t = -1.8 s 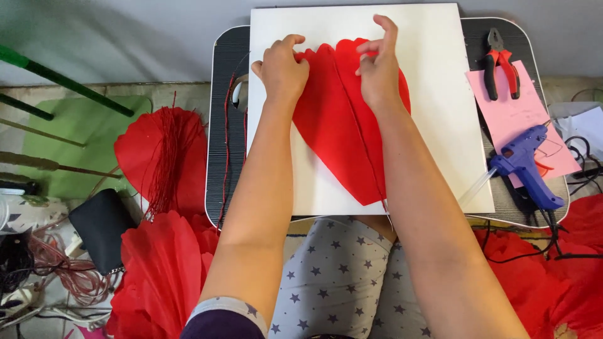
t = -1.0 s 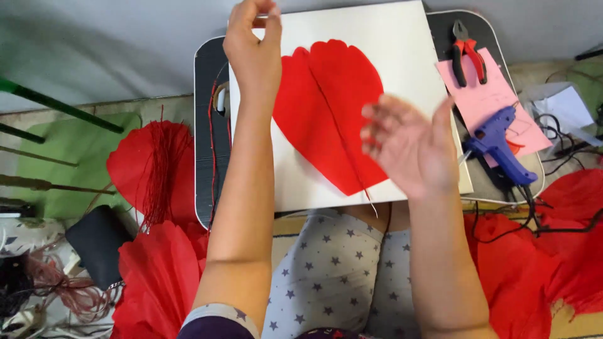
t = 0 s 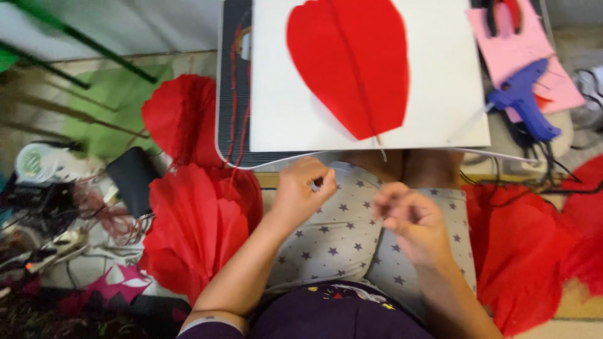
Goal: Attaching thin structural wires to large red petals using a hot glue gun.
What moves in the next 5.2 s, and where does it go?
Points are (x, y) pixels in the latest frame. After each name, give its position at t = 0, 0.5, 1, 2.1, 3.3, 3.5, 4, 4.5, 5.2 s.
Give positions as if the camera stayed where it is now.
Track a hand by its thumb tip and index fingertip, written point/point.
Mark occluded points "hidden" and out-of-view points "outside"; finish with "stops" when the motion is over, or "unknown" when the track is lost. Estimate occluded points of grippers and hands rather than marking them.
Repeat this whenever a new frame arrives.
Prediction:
thin red-wrapped wire: (234, 89) (228, 91) (331, 172) (377, 187) (377, 183) (377, 183) (376, 179) (384, 170) (385, 174)
left hand: (333, 169)/(323, 190) (227, 120)/(220, 121) (318, 193)/(316, 190) (358, 198)/(379, 183) (377, 179)/(386, 173) (375, 178)/(387, 175) (381, 173)/(387, 171) (367, 180)/(378, 180) (383, 175)/(373, 197)
right hand: (385, 223)/(394, 219) (378, 207)/(380, 226) (436, 116)/(424, 97) (419, 142)/(408, 148) (405, 151)/(399, 159) (406, 151)/(399, 158) (397, 151)/(392, 157) (404, 156)/(393, 153) (397, 163)/(390, 172)

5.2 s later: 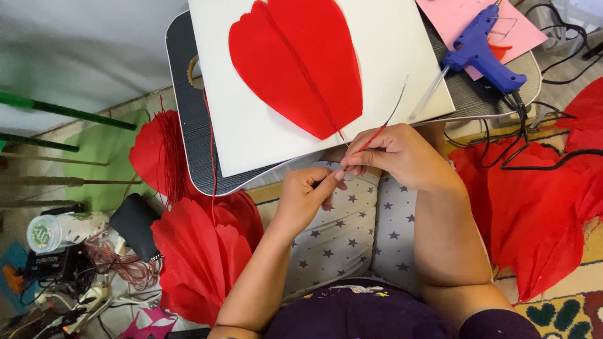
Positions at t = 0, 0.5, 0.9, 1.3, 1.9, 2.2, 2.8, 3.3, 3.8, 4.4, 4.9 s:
thin red-wrapped wire: (339, 175) (333, 173) (336, 173) (336, 176) (350, 151) (350, 154) (355, 148) (351, 155) (355, 160) (355, 161) (364, 157)
left hand: (345, 173)/(341, 197) (336, 167)/(343, 177) (339, 171)/(344, 159) (339, 175)/(343, 162) (339, 185)/(346, 177) (335, 176)/(347, 185) (339, 181)/(348, 181) (341, 183)/(345, 177) (345, 183)/(347, 179) (351, 175)/(357, 170) (345, 199)/(350, 194)
right hand: (350, 159)/(347, 169) (350, 151)/(337, 148) (371, 120)/(362, 137) (366, 123)/(358, 137) (367, 129)/(363, 132) (350, 147)/(347, 152) (349, 149)/(346, 154) (351, 150)/(347, 155) (360, 125)/(359, 148) (361, 130)/(361, 155) (382, 106)/(373, 125)

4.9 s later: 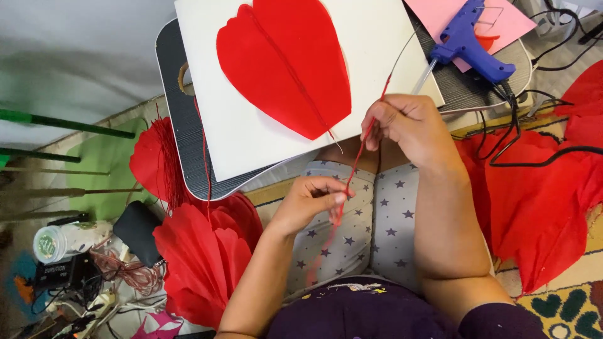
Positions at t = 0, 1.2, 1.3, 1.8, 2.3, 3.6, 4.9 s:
thin red-wrapped wire: (360, 155) (350, 85) (349, 83) (373, 67) (377, 67) (355, 51) (372, 59)
left hand: (343, 198)/(348, 193) (334, 177)/(333, 166) (333, 178)/(331, 166) (335, 189)/(338, 175) (339, 182)/(339, 174) (326, 177)/(327, 171) (322, 172)/(326, 171)
right hand: (376, 104)/(367, 123) (337, 112)/(336, 121) (336, 111)/(336, 122) (351, 97)/(354, 108) (354, 94)/(355, 104) (328, 155)/(327, 141) (334, 149)/(335, 152)

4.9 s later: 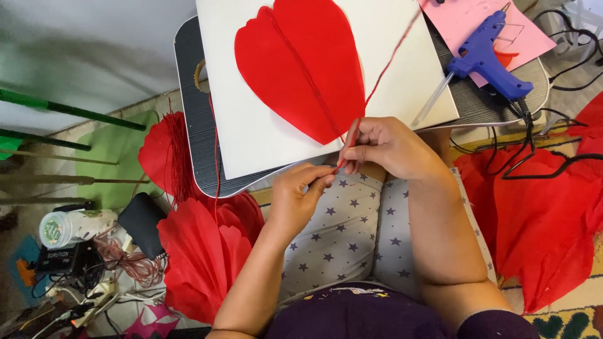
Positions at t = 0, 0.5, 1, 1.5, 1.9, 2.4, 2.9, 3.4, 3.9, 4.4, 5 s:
thin red-wrapped wire: (388, 64) (386, 73) (404, 69) (394, 57) (405, 52) (416, 54) (405, 45) (409, 69) (372, 99) (373, 104) (308, 144)
left hand: (332, 175)/(336, 175) (332, 185)/(337, 180) (338, 172)/(340, 164) (347, 170)/(349, 166) (343, 163)/(350, 165) (337, 168)/(349, 163) (331, 161)/(344, 153) (338, 172)/(348, 156) (336, 155)/(354, 154) (340, 169)/(354, 159) (274, 145)/(288, 140)
right hand: (346, 153)/(346, 155) (345, 162)/(345, 159) (346, 153)/(343, 151) (350, 145)/(346, 147) (359, 139)/(354, 142) (361, 143)/(356, 144) (365, 124)/(358, 124) (361, 125)/(358, 131) (346, 144)/(345, 149) (357, 124)/(354, 134) (423, 96)/(483, 30)

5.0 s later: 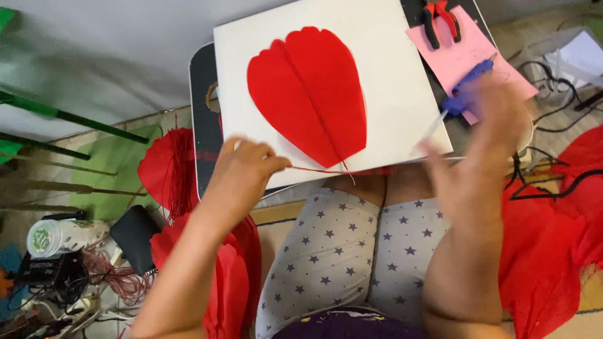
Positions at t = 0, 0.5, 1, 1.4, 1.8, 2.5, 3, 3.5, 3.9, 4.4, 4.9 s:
thin red-wrapped wire: (306, 169) (310, 122) (284, 166) (268, 186) (271, 181) (272, 174) (284, 167) (292, 143) (300, 132) (295, 137) (314, 159)
left hand: (274, 168)/(288, 164) (296, 118)/(297, 99) (276, 154)/(282, 141) (237, 143)/(245, 137) (218, 111)/(222, 101) (220, 82)/(227, 81) (245, 74)/(249, 80) (248, 55)/(253, 60) (280, 85)/(285, 81) (274, 78)/(280, 70) (295, 96)/(299, 90)
right hand: (412, 136)/(463, 88) (325, 169)/(315, 167) (300, 199)/(295, 197) (287, 225)/(287, 221) (294, 227)/(293, 223) (300, 226)/(299, 221) (304, 214)/(303, 211) (315, 194)/(308, 192) (319, 191)/(313, 192) (313, 198)/(308, 199) (310, 164)/(313, 135)

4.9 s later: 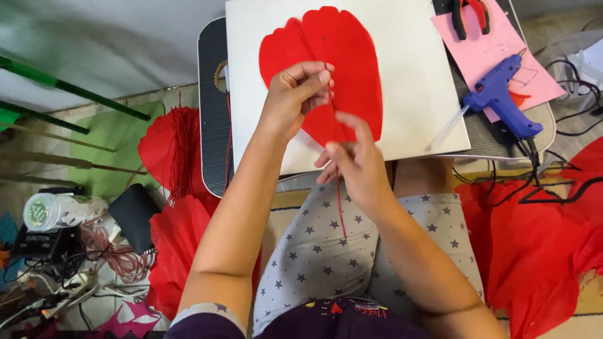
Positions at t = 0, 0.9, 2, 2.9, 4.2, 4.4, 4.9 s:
thin red-wrapped wire: (335, 143) (327, 143) (327, 129) (312, 107) (319, 139) stops
left hand: (323, 75)/(327, 69) (310, 61)/(315, 55) (321, 72)/(327, 82) (278, 37)/(283, 46) (303, 118)/(276, 76) (303, 119)/(279, 74) (304, 122)/(277, 66)
right hand: (332, 147)/(336, 118) (328, 149)/(315, 131) (331, 150)/(322, 141) (349, 170)/(347, 163) (352, 179)/(343, 163) (349, 181)/(345, 165) (347, 176)/(345, 160)

